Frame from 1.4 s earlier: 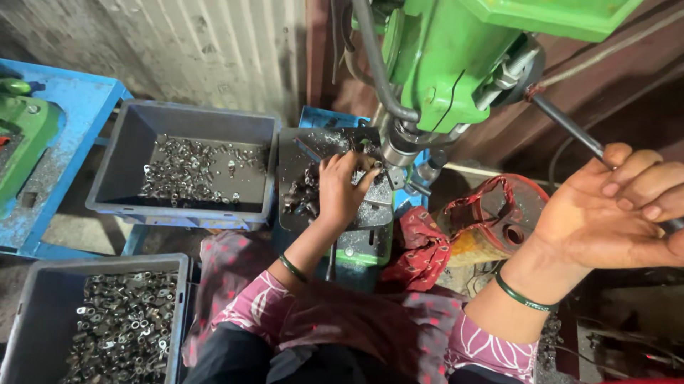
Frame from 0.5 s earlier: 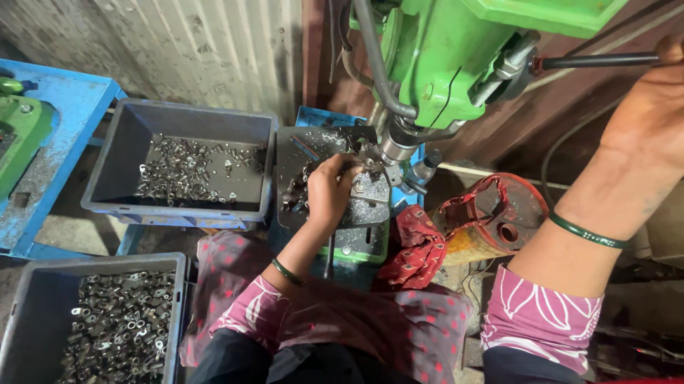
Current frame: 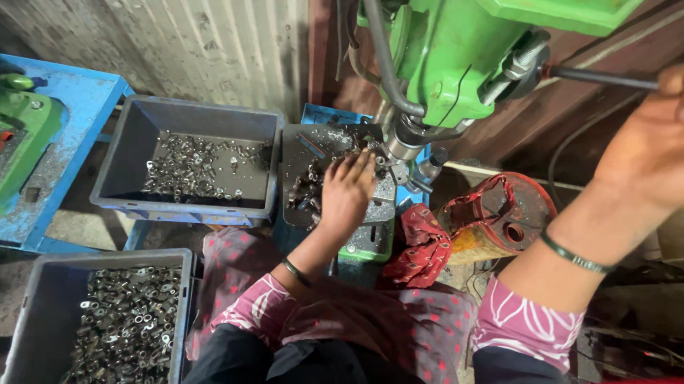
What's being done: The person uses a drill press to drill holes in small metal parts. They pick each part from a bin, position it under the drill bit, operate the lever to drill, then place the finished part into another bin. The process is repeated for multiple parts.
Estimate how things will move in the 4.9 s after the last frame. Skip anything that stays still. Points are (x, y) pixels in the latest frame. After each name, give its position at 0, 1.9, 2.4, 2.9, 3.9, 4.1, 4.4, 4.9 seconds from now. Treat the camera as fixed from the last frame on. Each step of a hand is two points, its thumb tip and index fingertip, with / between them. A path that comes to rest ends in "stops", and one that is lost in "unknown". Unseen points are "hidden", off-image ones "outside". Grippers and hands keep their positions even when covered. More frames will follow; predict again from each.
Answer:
drill press feed lever: (618, 79) hidden hidden (606, 52) (609, 57) (586, 142) (586, 143) (602, 96)
small metal part: hidden (331, 178) (353, 163) (365, 169) (374, 160) stops
left hand: (372, 180)/(370, 156) (334, 178)/(331, 168) (357, 166)/(351, 161) (358, 178)/(354, 171) (363, 173)/(366, 157) (363, 178)/(367, 153) (357, 177)/(366, 150) (343, 160)/(335, 141)

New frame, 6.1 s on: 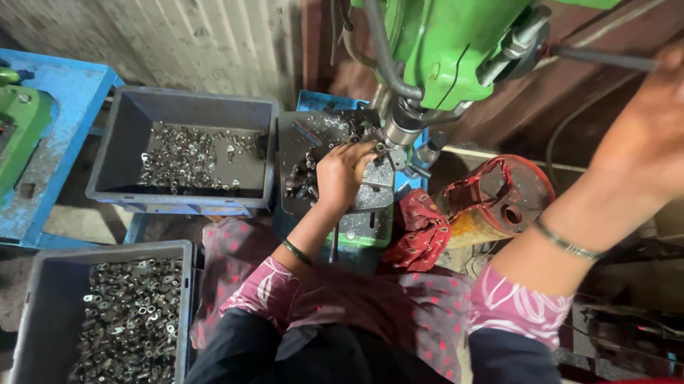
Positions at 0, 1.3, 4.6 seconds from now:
drill press feed lever: (615, 60) (621, 83) (633, 17)
right hand: outside/(680, 130) outside outside

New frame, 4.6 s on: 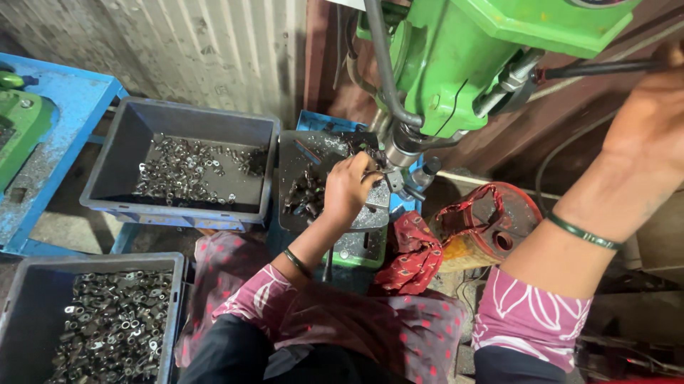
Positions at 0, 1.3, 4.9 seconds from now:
left hand: (382, 176)/(369, 169) (356, 173)/(354, 167) (335, 152)/(331, 143)

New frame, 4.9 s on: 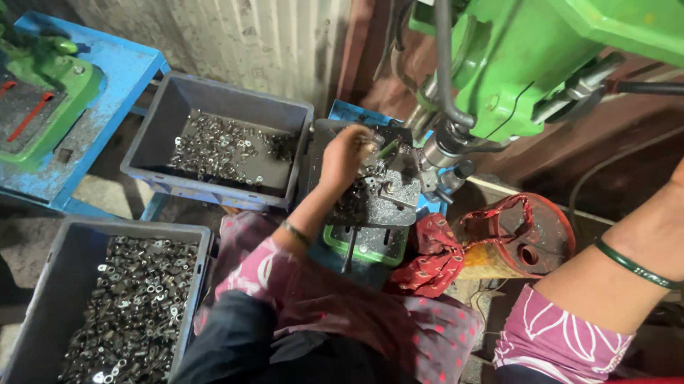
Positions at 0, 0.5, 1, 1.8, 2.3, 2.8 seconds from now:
drill press feed lever: hidden hidden (647, 156) hidden hidden outside
small metal part: (371, 144) (410, 168) (414, 168) (412, 168) hidden hidden
left hand: (371, 149)/(368, 139) (411, 178)/(408, 162) (414, 177)/(408, 163) (404, 166)/(402, 164) (398, 177)/(395, 166) (404, 173)/(404, 163)

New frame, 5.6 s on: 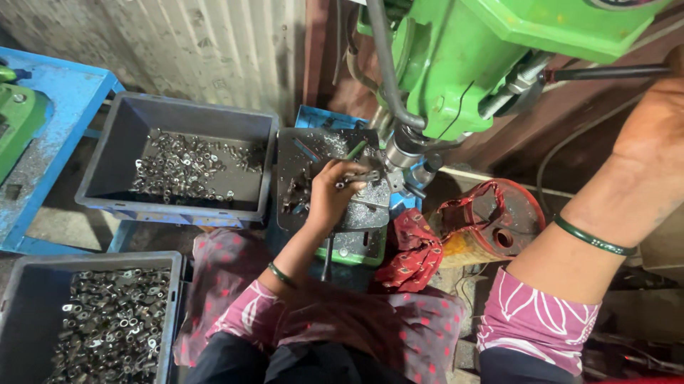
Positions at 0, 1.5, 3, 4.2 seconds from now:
drill press feed lever: (616, 73) (593, 140) (610, 86) (613, 73)
left hand: (365, 190)/(362, 169) (345, 176)/(335, 155) (375, 182)/(369, 170) (375, 177)/(371, 164)
right hand: outside outside/(648, 207) outside outside

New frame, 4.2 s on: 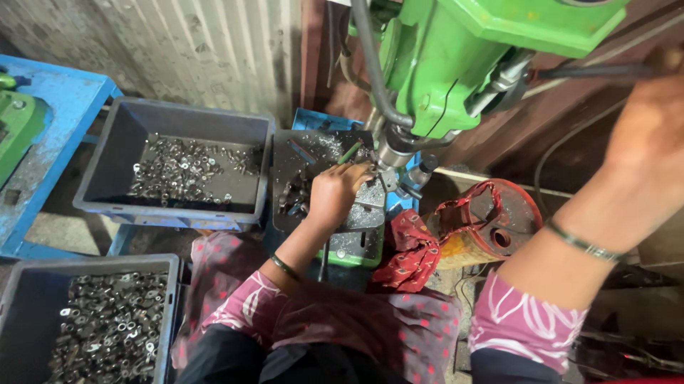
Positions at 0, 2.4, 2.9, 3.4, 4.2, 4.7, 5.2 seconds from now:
drill press feed lever: (601, 71) hidden hidden (596, 81) (576, 145) (609, 55) (603, 75)
small metal part: hidden (356, 172) (372, 175) (372, 169) (374, 168) (373, 170) hidden
left hand: (370, 178)/(367, 165) (373, 180)/(355, 167) (370, 184)/(362, 171) (371, 176)/(366, 164) (372, 176)/(366, 164) (363, 168)/(353, 173) (370, 178)/(365, 166)

